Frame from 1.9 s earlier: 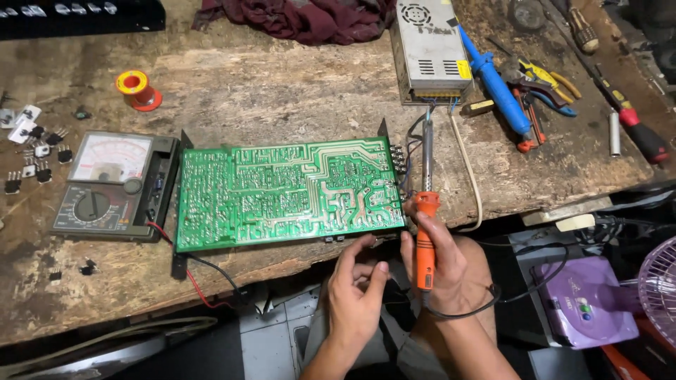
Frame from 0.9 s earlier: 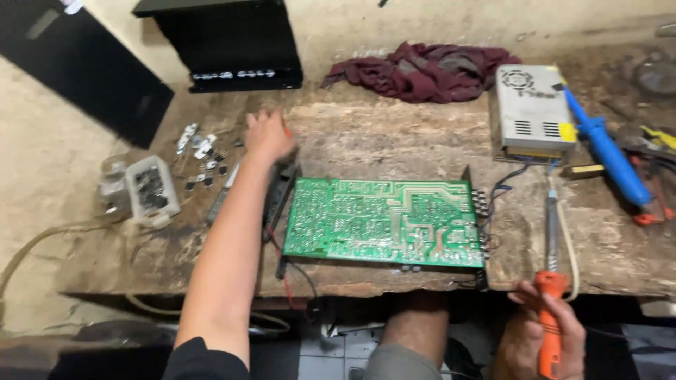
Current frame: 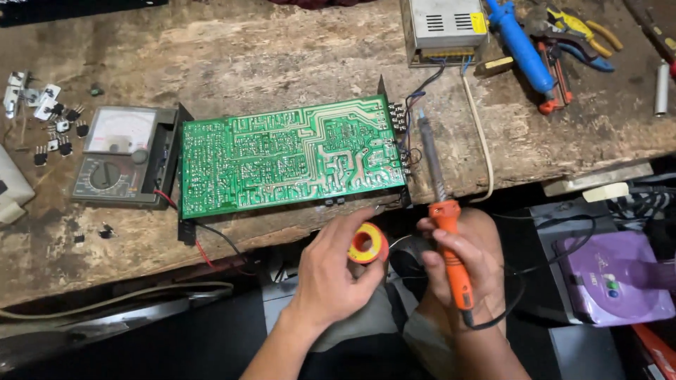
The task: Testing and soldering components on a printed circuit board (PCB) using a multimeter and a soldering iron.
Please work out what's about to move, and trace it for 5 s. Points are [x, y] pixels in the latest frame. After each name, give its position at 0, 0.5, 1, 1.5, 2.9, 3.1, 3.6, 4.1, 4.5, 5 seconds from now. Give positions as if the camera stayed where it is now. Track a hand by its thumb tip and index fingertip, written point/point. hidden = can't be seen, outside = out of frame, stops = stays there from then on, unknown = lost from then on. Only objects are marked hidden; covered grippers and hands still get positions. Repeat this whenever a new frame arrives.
orange-handled soldering iron: [445, 215] [457, 205] [458, 206] [464, 253] [443, 262] [457, 268] [459, 266] [459, 269] [467, 271] [469, 244]
red and yellow solder spool: [367, 244] [389, 220] [390, 218] [360, 200] [370, 195] [337, 165] [313, 131] stops
left hand: [380, 258]/[375, 212] [386, 241]/[392, 175] [387, 239]/[391, 174] [374, 211]/[337, 175] [379, 199]/[356, 171] [354, 166]/[324, 141] [372, 220]/[371, 217] [387, 194]/[385, 191] [388, 196]/[388, 198] [387, 205]/[389, 213]
right hand: [429, 253]/[437, 236] [440, 240]/[447, 218] [442, 243]/[446, 221] [480, 293]/[481, 265] [457, 293]/[456, 270] [473, 308]/[470, 278] [475, 305]/[477, 280] [477, 312]/[478, 284] [485, 311]/[487, 282] [462, 288]/[476, 253]

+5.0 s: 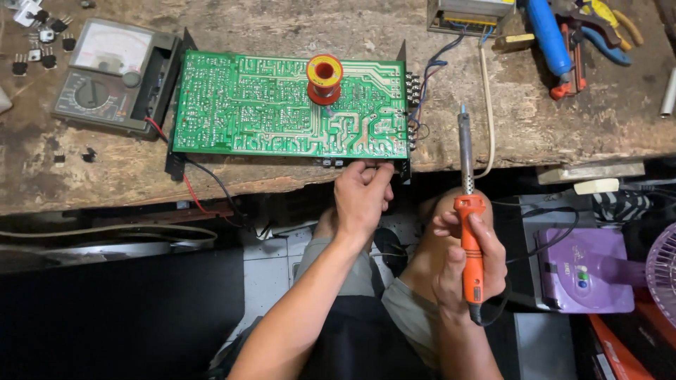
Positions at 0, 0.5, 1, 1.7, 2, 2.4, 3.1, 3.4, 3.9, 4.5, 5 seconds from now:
orange-handled soldering iron: [469, 209] [430, 148] [429, 148] [435, 149] [435, 149] [435, 150] [436, 151] [450, 183] [464, 178] [460, 191] [443, 242]
red and yellow solder spool: [324, 78] [324, 78] [324, 78] [324, 78] [324, 78] [324, 78] [324, 78] [324, 78] [377, 176] [364, 188] [367, 150]
left hand: [389, 167]/[390, 175] [388, 168]/[388, 170] [386, 170]/[389, 173] [386, 172]/[388, 169] [385, 167]/[381, 168] [390, 168]/[386, 167] [390, 167]/[386, 167] [378, 157]/[365, 147] [390, 162]/[381, 161] [375, 190]/[372, 174] [355, 146]/[372, 119]
right hand: [456, 251]/[474, 220] [403, 175]/[420, 154] [403, 171]/[417, 155] [405, 174]/[423, 158] [406, 173]/[424, 157] [406, 174]/[424, 158] [406, 175]/[425, 159] [406, 215]/[436, 188] [437, 224]/[458, 199] [445, 219]/[456, 213] [462, 270]/[462, 251]

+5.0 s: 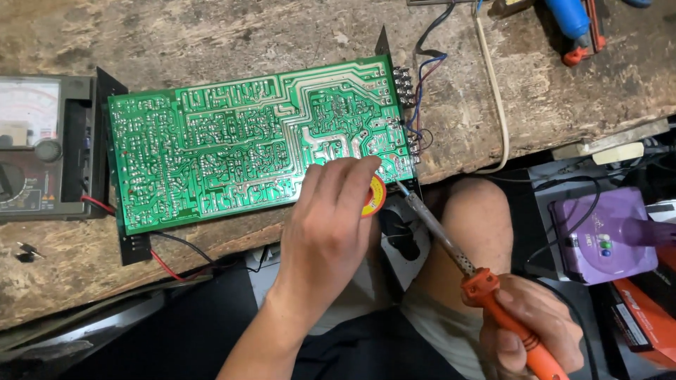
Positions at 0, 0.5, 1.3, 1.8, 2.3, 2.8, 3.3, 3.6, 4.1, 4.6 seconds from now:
orange-handled soldering iron: [482, 288] [474, 280] [477, 280] [475, 282] [467, 284] [459, 286] [464, 291] [462, 288] stops
red and yellow solder spool: [371, 195] [374, 191] [376, 186] [374, 184] [377, 185] [380, 182] [377, 180] [381, 176] [382, 167] [389, 164]
left hand: [354, 193]/[373, 163] [356, 190]/[377, 158] [364, 186]/[380, 155] [362, 184]/[377, 155] [359, 185]/[380, 153] [362, 186]/[385, 149] [362, 179]/[381, 147] [363, 184]/[385, 142] [366, 181]/[402, 131] [372, 177]/[409, 129]
right hand: [516, 331]/[506, 295] [505, 324]/[497, 290] [504, 319]/[496, 286] [503, 324]/[498, 291] [488, 329]/[491, 294] [473, 324]/[475, 297] [482, 334]/[484, 303] [479, 328]/[481, 300] stops

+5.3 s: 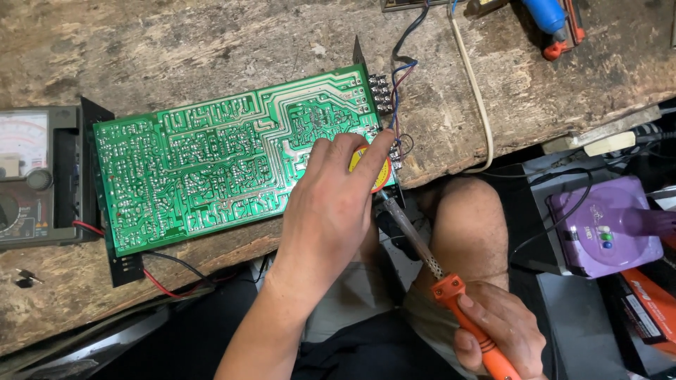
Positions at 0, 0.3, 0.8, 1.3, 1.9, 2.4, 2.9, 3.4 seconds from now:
red and yellow solder spool: [371, 169] [372, 167] [351, 172] [340, 177] [340, 181] [334, 184] [327, 186] [321, 189]
left hand: [358, 181]/[388, 134] [360, 180]/[390, 132] [339, 190]/[366, 132] [333, 184]/[353, 139] [332, 191]/[352, 143] [327, 191]/[344, 145] [322, 192]/[338, 147] [319, 193]/[331, 149]

